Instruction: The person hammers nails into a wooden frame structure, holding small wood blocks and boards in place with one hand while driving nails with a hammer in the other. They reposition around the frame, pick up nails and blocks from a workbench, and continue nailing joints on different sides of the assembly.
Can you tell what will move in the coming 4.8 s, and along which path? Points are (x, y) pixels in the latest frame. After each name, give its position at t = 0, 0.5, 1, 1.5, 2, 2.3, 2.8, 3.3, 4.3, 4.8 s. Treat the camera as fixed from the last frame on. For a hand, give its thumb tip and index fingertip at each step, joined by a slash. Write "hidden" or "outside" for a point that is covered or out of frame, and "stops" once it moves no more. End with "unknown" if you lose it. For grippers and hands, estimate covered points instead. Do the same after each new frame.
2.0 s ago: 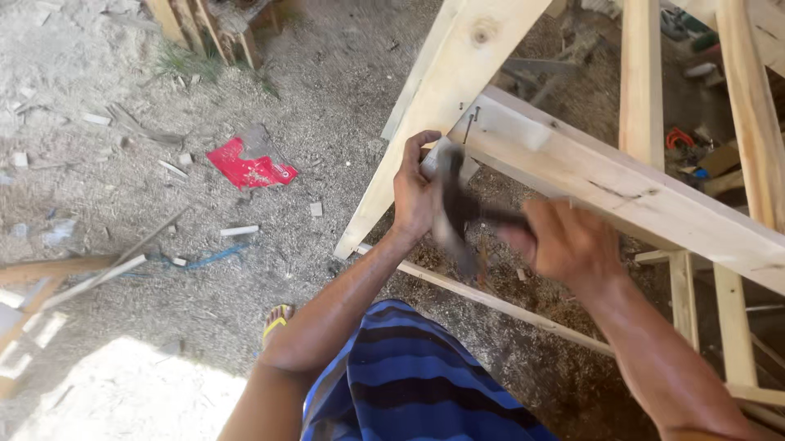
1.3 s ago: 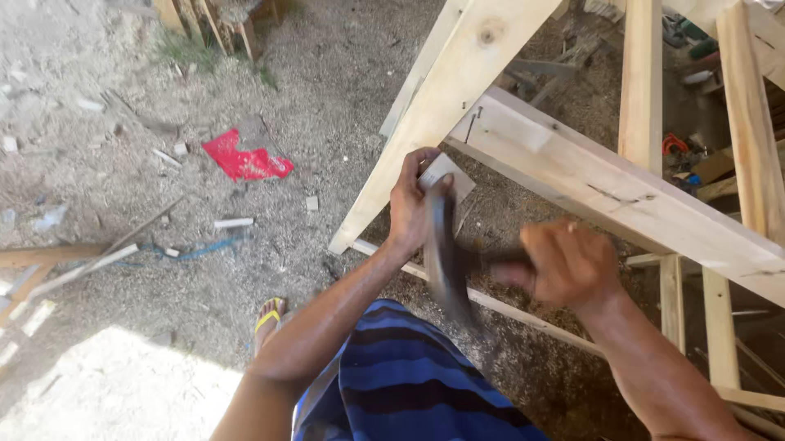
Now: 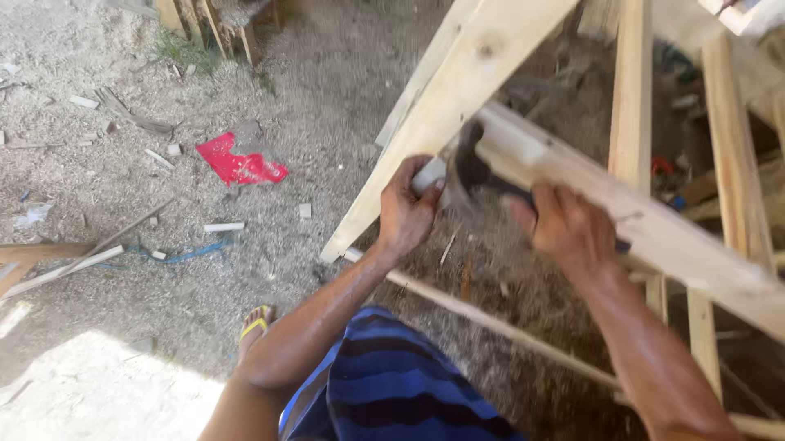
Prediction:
claw hammer with black handle: (505, 186) (523, 287) (515, 183) (510, 221) (516, 198) (500, 247) (476, 301) (504, 278) (491, 290) (501, 185)
small square wood block: (432, 176) (429, 185) (438, 149) (433, 157) (432, 159) (430, 160) (430, 158) (430, 157) stops
left hand: (443, 181)/(437, 161) (432, 181)/(422, 157) (444, 157)/(417, 97) (441, 162)/(421, 87) (436, 166)/(415, 94) (435, 167)/(414, 91) (435, 164)/(413, 89) (433, 164)/(414, 92) (427, 163)/(411, 90) (424, 164)/(411, 94)
right hand: (507, 217)/(538, 202) (521, 243)/(541, 224) (518, 212)/(551, 207) (518, 225)/(545, 207) (515, 212)/(546, 203) (512, 264)/(535, 239) (494, 289)/(522, 254) (506, 262)/(541, 237) (510, 273)/(532, 239) (499, 235)/(533, 223)

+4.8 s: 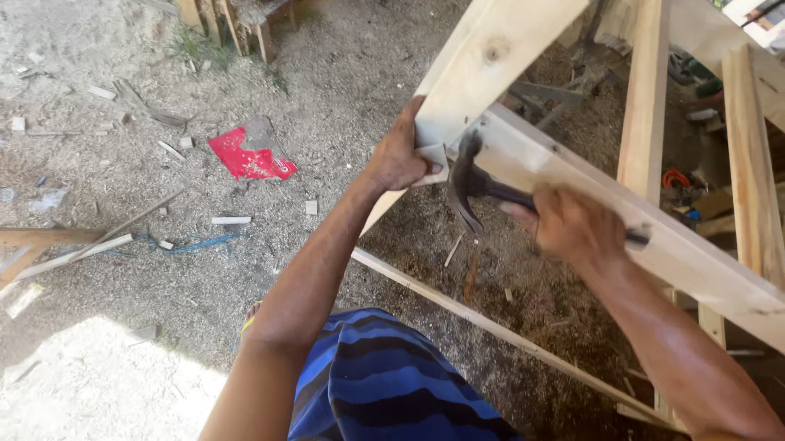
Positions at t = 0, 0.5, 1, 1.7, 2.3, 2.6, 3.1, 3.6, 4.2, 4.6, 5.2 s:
claw hammer with black handle: (508, 194) (483, 261) (496, 285) (495, 215) (478, 256) (463, 234) (440, 245) (409, 285) (318, 128) (312, 35) outside
small square wood block: (430, 164) (431, 164) (429, 168) (426, 172) (424, 175) (416, 174) (406, 188) (391, 227) (296, 99) (283, 23) outside
left hand: (430, 169)/(419, 97) (432, 171)/(419, 95) (430, 173)/(417, 100) (429, 178)/(414, 101) (427, 181)/(413, 106) (418, 178)/(409, 109) (411, 190)/(400, 131) (397, 231)/(398, 204) (300, 104)/(299, 94) (286, 17)/(284, 16) outside
right hand: (504, 245)/(540, 234) (502, 265)/(530, 237) (500, 275)/(521, 250) (497, 244)/(528, 240) (487, 250)/(517, 236) (471, 245)/(487, 237) (441, 267)/(442, 276) (400, 299)/(405, 306) (315, 137)/(321, 147) (310, 42)/(311, 59) outside

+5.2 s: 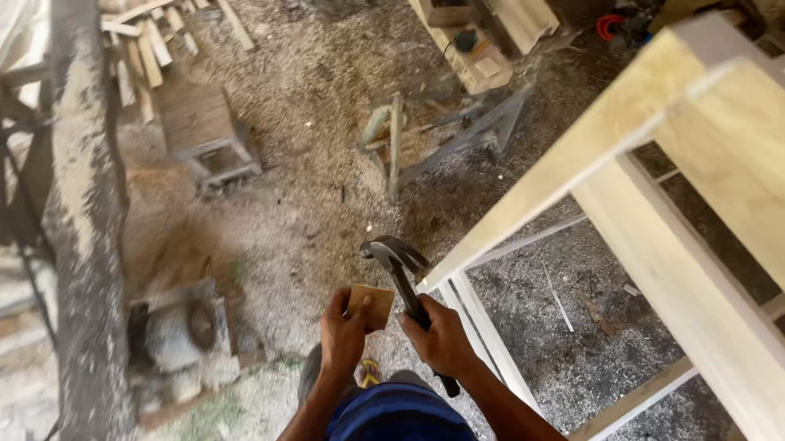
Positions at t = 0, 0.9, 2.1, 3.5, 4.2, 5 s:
claw hammer with black handle: (410, 298) (468, 80) outside outside outside outside
small square wood block: (369, 306) (440, 83) outside outside outside outside
left hand: (367, 299)/(364, 293) (443, 74)/(443, 78) (543, 57)/(505, 44) (521, 65)/(494, 38) (532, 48)/(512, 46) (545, 25)/(522, 33)
right hand: (404, 319)/(409, 318) (453, 85)/(460, 92) outside outside outside outside

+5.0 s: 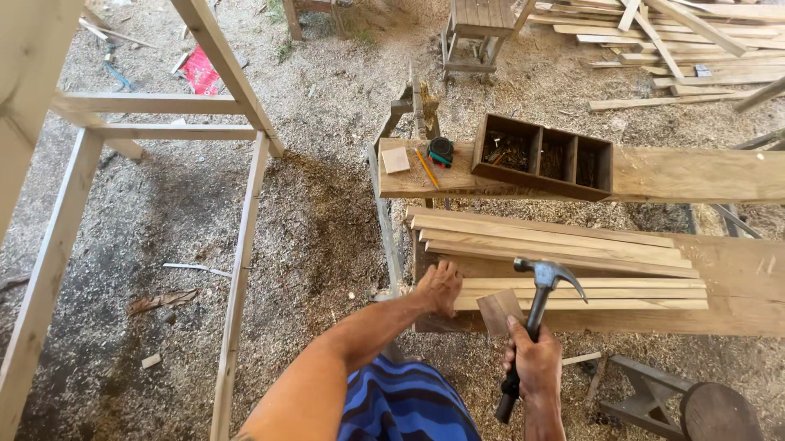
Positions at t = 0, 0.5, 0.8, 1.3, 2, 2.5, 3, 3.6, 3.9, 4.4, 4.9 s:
claw hammer with black handle: (535, 318) (589, 332) (604, 307) (511, 339) outside (733, 375) outside (784, 367) outside stops
small square wood block: (500, 314) (556, 322) (571, 308) (492, 358) outside (700, 384) (753, 361) (752, 356) (758, 343) (756, 346) (762, 348)
long pale wooden slat: (577, 304) (619, 310) (631, 304) (571, 296) (571, 296) (571, 296) (571, 296) (571, 296) (574, 304) (583, 303) (595, 317)
long pale wooden slat: (577, 294) (618, 299) (629, 295) (575, 288) stops
long pale wooden slat: (577, 283) (617, 288) (627, 279) (574, 272) stops
left hand: (458, 318)/(454, 278) (495, 305)/(499, 282) (502, 299)/(501, 263) (457, 404)/(418, 395) outside (683, 382)/(670, 374) (659, 329)/(640, 322) (628, 333)/(632, 305) (626, 331)/(633, 301) (634, 330)/(639, 302) (641, 337)/(644, 314)
right hand: (511, 321)/(511, 324) (566, 329)/(564, 333) (584, 313)/(587, 320) (503, 355)/(509, 354) outside (721, 393)/(726, 394) (763, 370)/(768, 377) (763, 366)/(765, 373) (770, 352)/(771, 358) (771, 354)/(769, 357) (776, 357)/(775, 360)

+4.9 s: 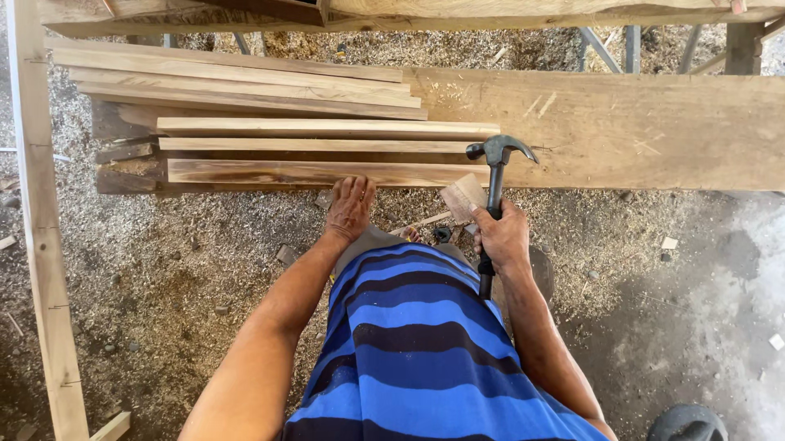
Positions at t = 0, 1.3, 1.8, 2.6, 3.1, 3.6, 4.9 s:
claw hammer with black handle: (493, 200) (210, 301) (67, 394) outside outside outside outside
small square wood block: (465, 198) (196, 329) (67, 420) outside outside outside outside
long pale wooden slat: (337, 174) (196, 303) (76, 384) outside outside outside outside
left hand: (368, 193)/(375, 167) (171, 338)/(187, 318) outside/(84, 400) outside outside outside outside
right hand: (473, 207)/(478, 212) (209, 329)/(225, 322) (71, 416)/(92, 406) outside outside outside outside

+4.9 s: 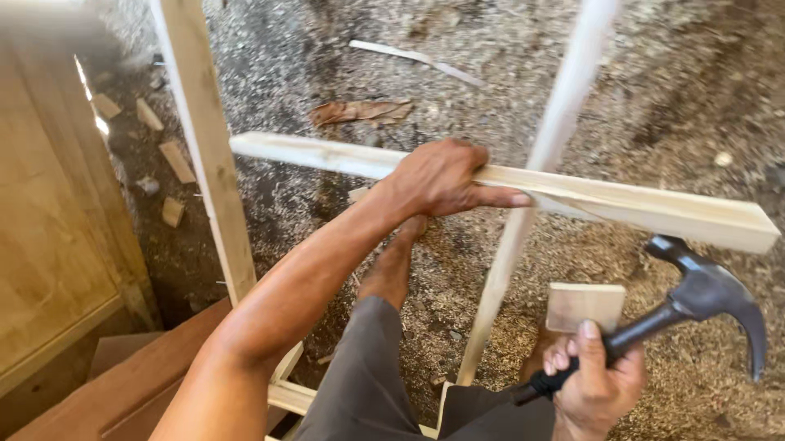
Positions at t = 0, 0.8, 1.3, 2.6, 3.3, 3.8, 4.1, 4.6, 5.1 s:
claw hammer with black handle: (644, 328) (509, 225) (590, 252) (587, 151) (551, 126) (587, 110) (565, 101) (581, 144) (625, 194)
small square wood block: (585, 309) (467, 204) (542, 228) (538, 141) (512, 122) (548, 108) (528, 99) (548, 125) (550, 130)
long pale wooden slat: (491, 184) (357, 105) (375, 102) (381, 99) (381, 91) (371, 89) (371, 85) (386, 88) (393, 90)
left hand: (515, 207)/(470, 188) (427, 141)/(392, 136) (424, 127)/(395, 121) (439, 121)/(404, 116) (448, 117)/(409, 109) (459, 115)/(413, 109) (512, 107)/(498, 61) (564, 121)/(555, 103) (581, 132)/(568, 112)
right hand: (589, 328)/(591, 335) (471, 226)/(478, 231) (548, 245)/(545, 252) (547, 160)/(554, 156) (521, 125)/(524, 126) (555, 100)/(565, 108) (534, 89)/(548, 98) (557, 135)/(582, 124) (599, 186)/(609, 183)

